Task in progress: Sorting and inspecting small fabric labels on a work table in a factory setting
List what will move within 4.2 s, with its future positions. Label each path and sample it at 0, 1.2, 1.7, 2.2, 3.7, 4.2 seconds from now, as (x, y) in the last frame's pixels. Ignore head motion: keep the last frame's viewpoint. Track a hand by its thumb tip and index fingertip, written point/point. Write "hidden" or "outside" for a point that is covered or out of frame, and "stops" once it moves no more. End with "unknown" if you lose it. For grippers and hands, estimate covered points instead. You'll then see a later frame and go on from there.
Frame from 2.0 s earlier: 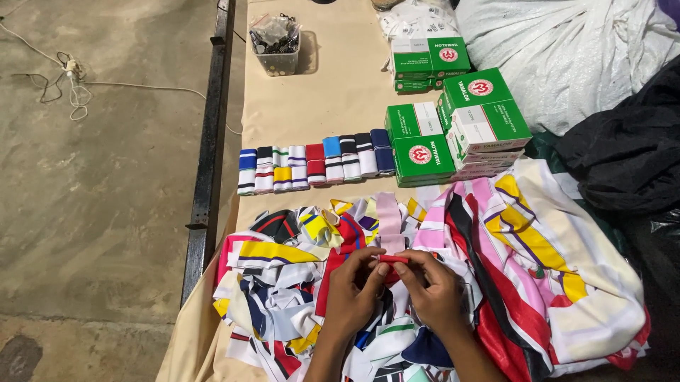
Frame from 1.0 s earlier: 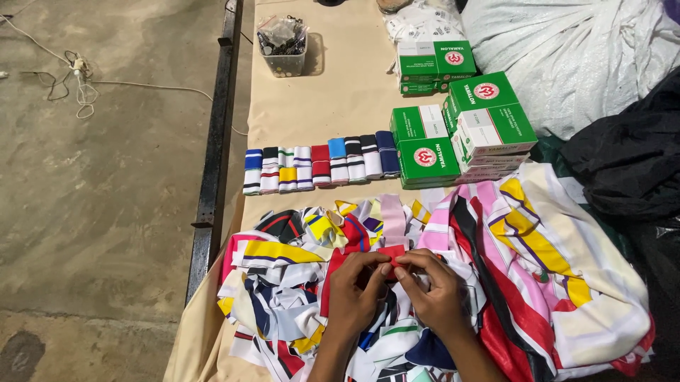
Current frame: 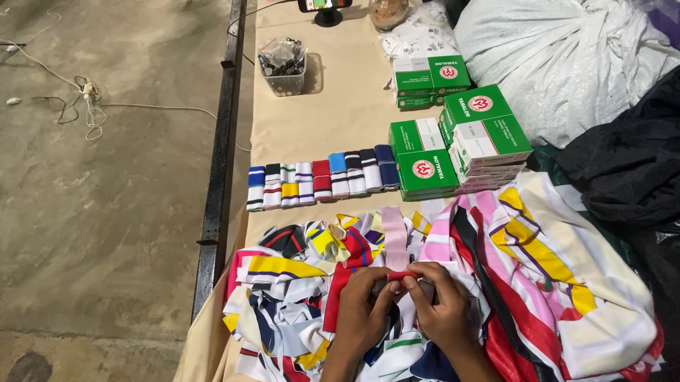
red rolled fabric strip: (402, 276) (397, 274) (398, 275) (385, 266) (391, 268) (391, 274)
left hand: (393, 281)/(394, 277) (394, 280)/(393, 272) (395, 279)/(393, 273) (383, 272)/(386, 263) (388, 278)/(388, 260) (388, 276)/(388, 273)

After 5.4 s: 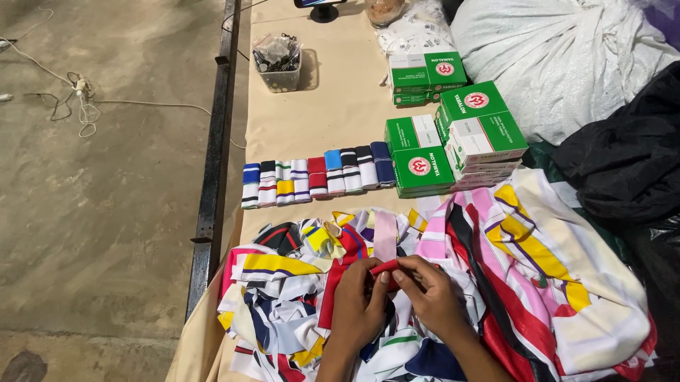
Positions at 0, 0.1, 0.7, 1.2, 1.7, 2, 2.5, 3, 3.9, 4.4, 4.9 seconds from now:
red rolled fabric strip: (385, 270) (386, 269) (389, 264) (391, 269) (398, 267) (399, 265) (397, 268) (388, 264) stops
left hand: (385, 273)/(385, 269) (385, 272)/(384, 267) (387, 275)/(387, 267) (387, 275)/(389, 266) (399, 283)/(385, 243) (394, 279)/(389, 248) (390, 276)/(389, 261) (378, 269)/(378, 266) stops
right hand: (395, 275)/(389, 267) (397, 274)/(393, 264) (402, 272)/(398, 260) (400, 276)/(399, 268) (403, 272)/(403, 256) (405, 271)/(405, 255) (402, 272)/(398, 258) (398, 276)/(403, 264) (397, 273)/(391, 263) (397, 274)/(394, 259) (397, 275)/(394, 268)

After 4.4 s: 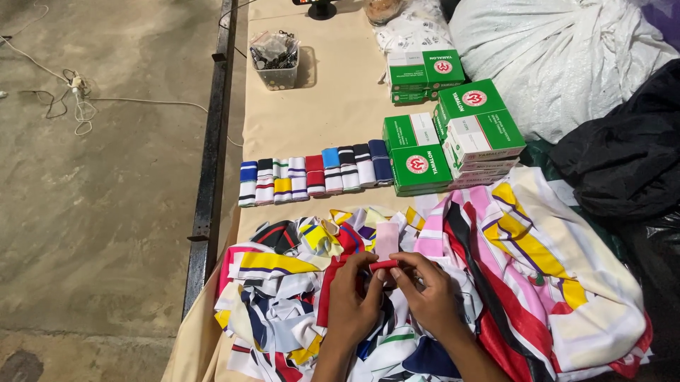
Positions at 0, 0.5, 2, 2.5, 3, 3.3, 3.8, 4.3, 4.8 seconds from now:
right hand: (395, 272)/(391, 257) (394, 273)/(392, 266) (394, 274)/(390, 264) (396, 273)/(392, 249) (396, 272)/(392, 242) (394, 274)/(386, 244) (397, 272)/(396, 251) (393, 274)/(391, 261) (395, 272)/(391, 261)

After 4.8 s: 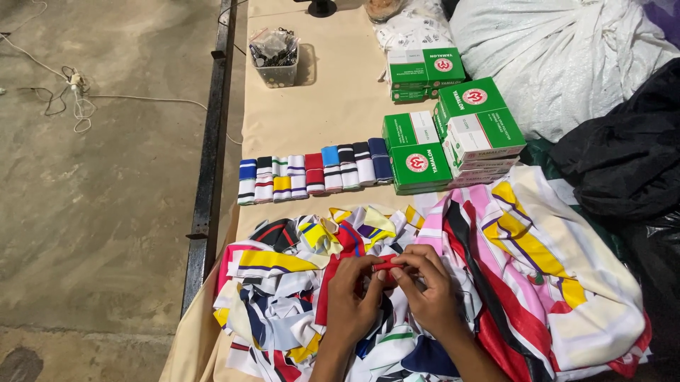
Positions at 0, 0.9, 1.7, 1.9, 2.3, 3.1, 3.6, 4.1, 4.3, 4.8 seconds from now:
left hand: (382, 271)/(381, 262) (377, 266)/(375, 250) (384, 271)/(382, 259) (382, 270)/(382, 263) (381, 269)/(380, 259) (384, 272)/(382, 257) (385, 272)/(386, 265) (384, 270)/(386, 269) (383, 269)/(386, 270) (392, 274)/(383, 241)

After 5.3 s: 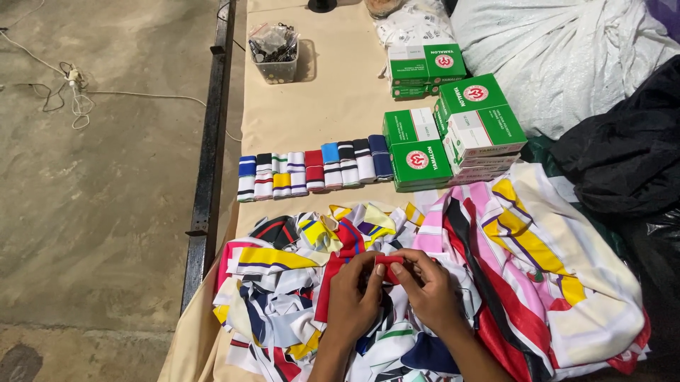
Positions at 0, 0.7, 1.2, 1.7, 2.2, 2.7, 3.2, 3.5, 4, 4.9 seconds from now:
left hand: (381, 265)/(384, 256) (393, 276)/(391, 258) (386, 272)/(384, 252) (381, 268)/(380, 257) (382, 267)/(382, 261) (375, 263)/(380, 261) (381, 267)/(381, 266) (387, 273)/(389, 266) (370, 265)/(385, 255) (384, 270)/(381, 258)
right hand: (396, 268)/(393, 255) (401, 265)/(394, 257) (394, 272)/(391, 256) (393, 270)/(388, 257) (394, 273)/(390, 257) (401, 266)/(389, 254) (395, 271)/(388, 263) (396, 273)/(389, 261) (409, 270)/(404, 258) (393, 277)/(389, 271)

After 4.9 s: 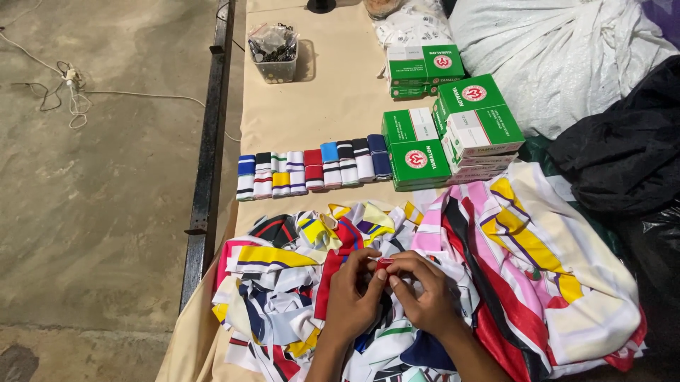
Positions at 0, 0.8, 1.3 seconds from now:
right hand: (393, 276)/(388, 270) (392, 278)/(400, 249) (393, 275)/(397, 248)

